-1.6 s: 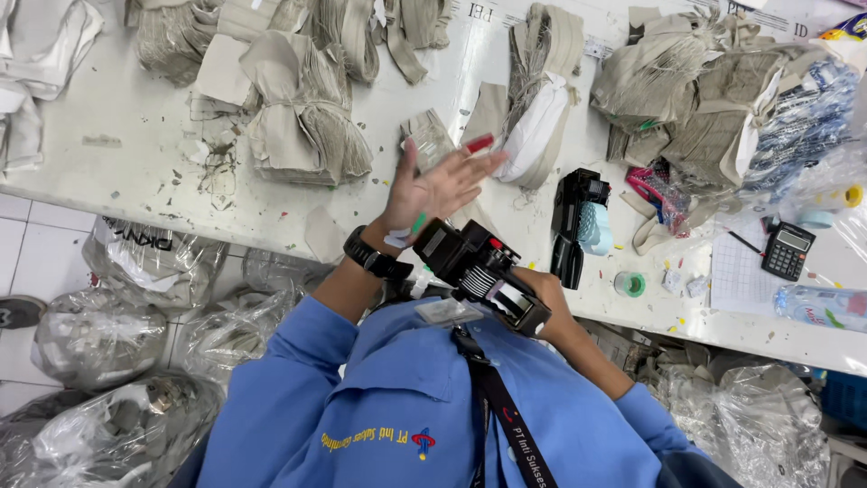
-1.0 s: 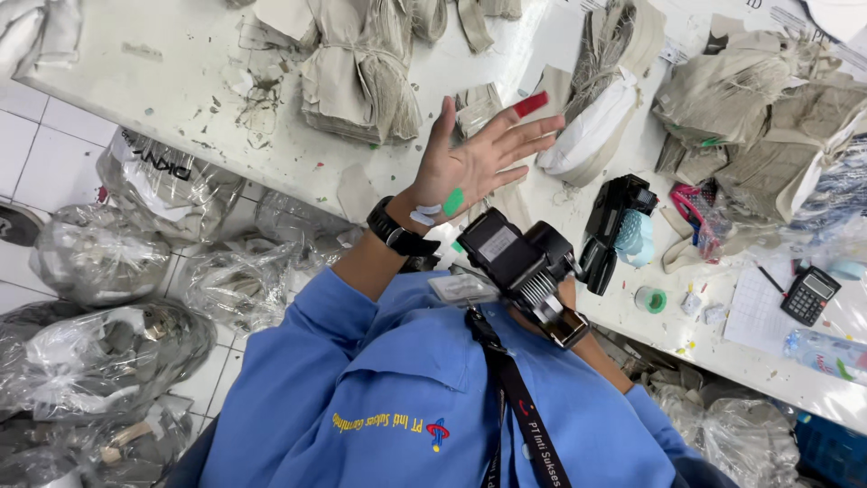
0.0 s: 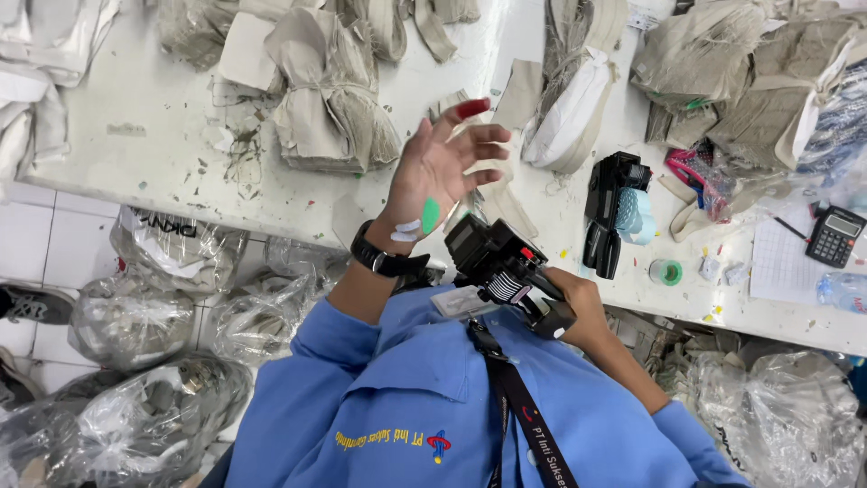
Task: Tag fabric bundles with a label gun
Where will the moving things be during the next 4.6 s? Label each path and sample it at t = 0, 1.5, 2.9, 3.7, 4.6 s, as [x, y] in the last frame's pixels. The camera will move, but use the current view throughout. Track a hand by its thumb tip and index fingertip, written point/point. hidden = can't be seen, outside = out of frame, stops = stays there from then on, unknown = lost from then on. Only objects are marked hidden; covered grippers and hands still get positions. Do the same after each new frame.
black label gun: [508, 272] [677, 304] [670, 218] stops
green sticker: [429, 216] [512, 230] [619, 214] [478, 238] hidden
left hand: [424, 130]/[488, 112] [533, 158]/[572, 172] [606, 115]/[646, 124] [446, 110]/[442, 104] [498, 274]/[507, 270]
right hand: [546, 305]/[534, 296] [640, 337]/[651, 333] [620, 217]/[630, 206] [484, 255]/[488, 224] [616, 332]/[619, 331]

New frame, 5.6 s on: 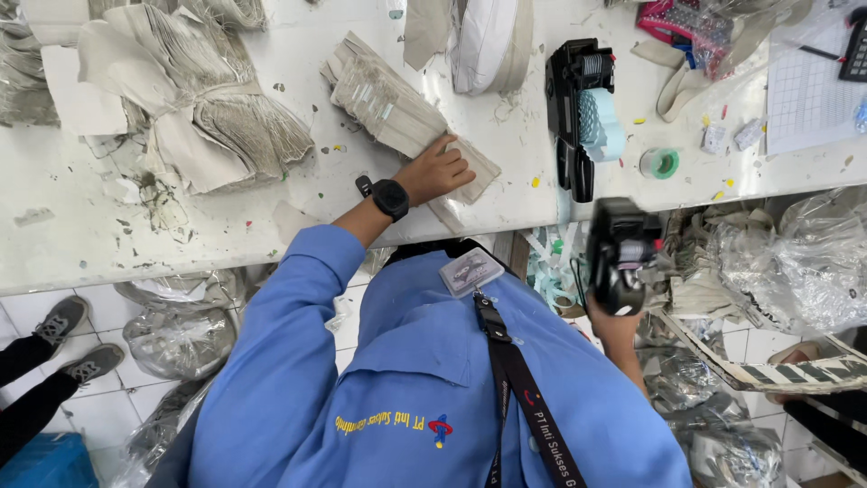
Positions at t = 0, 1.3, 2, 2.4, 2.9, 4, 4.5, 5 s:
black label gun: [622, 255] [524, 223] [513, 214] [525, 223] [512, 209] [520, 214] [534, 223] [523, 209]
left hand: [467, 175]/[463, 183] [474, 173]/[464, 176] [476, 174]/[469, 174] [470, 173]/[466, 176] [472, 169]/[476, 167] [474, 169]/[466, 172] stops
right hand: [594, 298]/[614, 288] [528, 265]/[545, 266] [528, 265]/[546, 256] [542, 270]/[556, 259] [527, 258]/[541, 250] [540, 265]/[551, 253] [552, 275]/[567, 261] [529, 259]/[545, 251]

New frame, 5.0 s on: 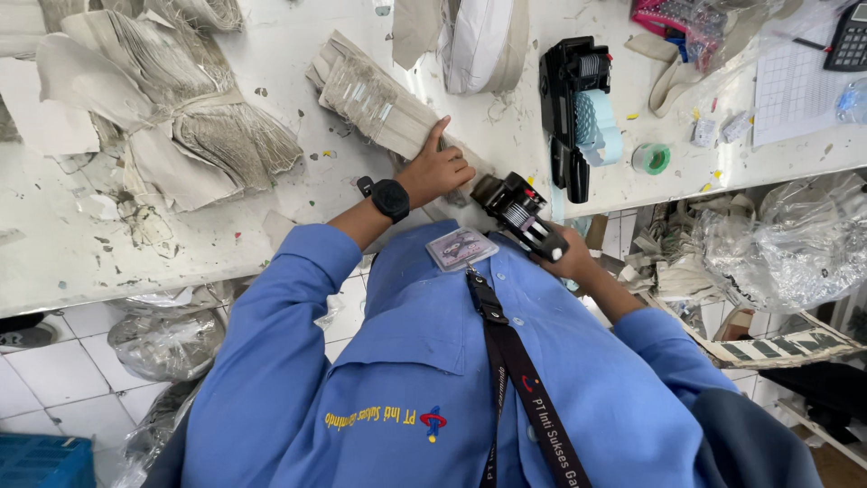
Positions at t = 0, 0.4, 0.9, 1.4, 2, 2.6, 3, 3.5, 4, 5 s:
black label gun: [519, 214] [509, 210] [527, 225] [532, 221] [536, 225] [536, 227] [541, 231] [534, 222] [546, 225] [546, 230]
left hand: [471, 175]/[461, 179] [468, 171]/[475, 167] [465, 177]/[458, 182] [470, 176]/[458, 181] [467, 178]/[464, 179] stops
right hand: [525, 262]/[540, 253] [520, 259]/[536, 249] [546, 273]/[556, 261] [544, 270]/[559, 259] [549, 273]/[569, 269] [552, 278]/[564, 264] [562, 278]/[572, 264] [551, 267]/[565, 253] [566, 269]/[582, 260] [564, 275]/[577, 265]

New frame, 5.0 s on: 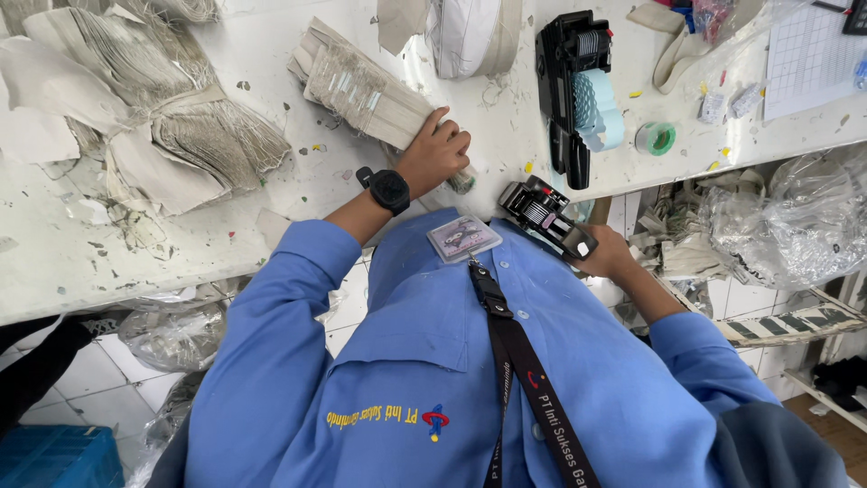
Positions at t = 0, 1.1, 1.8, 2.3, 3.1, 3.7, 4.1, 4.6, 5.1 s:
black label gun: [546, 220] [517, 194] [747, 359] [732, 360] [793, 379] [784, 366] [779, 363] [787, 370] [788, 364]
left hand: [464, 155]/[457, 166] [466, 168]/[461, 170] [652, 435]/[757, 262] [666, 356]/[681, 299] [702, 388]/[751, 324] [696, 357]/[743, 312] [695, 364]/[738, 317] [699, 358]/[747, 310] [694, 354]/[757, 304]
right hand: [565, 266]/[578, 254] [533, 242]/[547, 233] [770, 263]/[725, 189] [810, 343]/[753, 336] [806, 365]/[808, 327] [820, 375]/[793, 322] [795, 358]/[799, 317] [840, 363]/[762, 346] [834, 351]/[778, 369]

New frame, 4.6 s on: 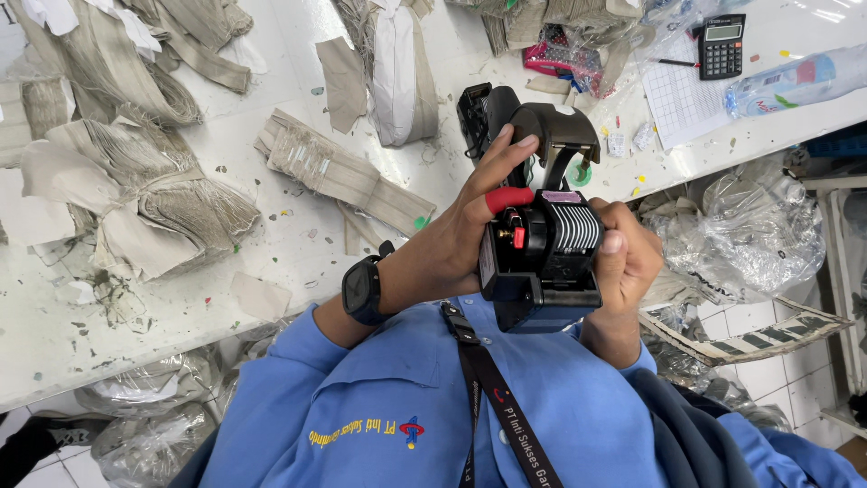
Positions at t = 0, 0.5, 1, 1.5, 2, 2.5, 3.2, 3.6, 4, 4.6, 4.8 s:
black label gun: [545, 228] [555, 230] [605, 220] [537, 97] [531, 91] stops
black label gun with blue label roll: [474, 117] [474, 117] [474, 117] [474, 117] [488, 159] [527, 455] [640, 437] [656, 378] [617, 344] [600, 321] [600, 320]
left hand: [531, 263]/[532, 207] [538, 270]/[543, 205] [504, 283]/[501, 209] [452, 269]/[441, 228] [421, 235]/[416, 208] [511, 364]/[529, 282] [580, 297]/[576, 229] [586, 298]/[590, 242] [577, 305]/[576, 246] [570, 308]/[568, 258] [558, 320]/[561, 251]
right hand: [615, 240]/[593, 260] [620, 239]/[614, 280] [613, 254]/[646, 228] [535, 141]/[567, 126] [498, 188]/[520, 203] [576, 223]/[603, 88] [699, 294]/[685, 246] [715, 298]/[674, 240] [694, 277]/[668, 253] [677, 291]/[644, 249] [675, 308]/[661, 255]

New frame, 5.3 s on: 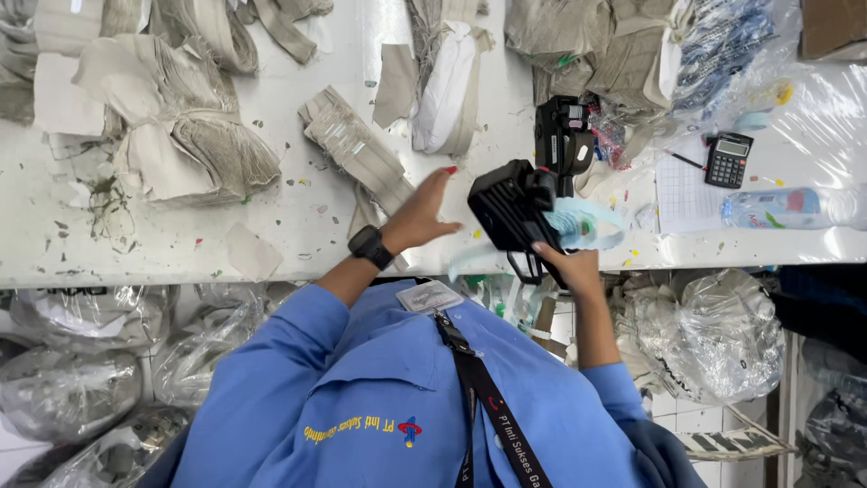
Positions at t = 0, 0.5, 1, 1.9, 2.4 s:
black label gun with blue label roll: [526, 217] [524, 163] [523, 152] stops
small bundle of beige fabric strips: [363, 156] [373, 169] [370, 160] outside outside
left hand: [464, 240]/[456, 180] [373, 162]/[322, 128] [422, 248]/[418, 234] [439, 75]/[445, 70] [429, 128]/[428, 114]
right hand: [526, 245]/[563, 256] [521, 186]/[556, 181] [529, 176]/[567, 163] outside [816, 44]/[605, 101]

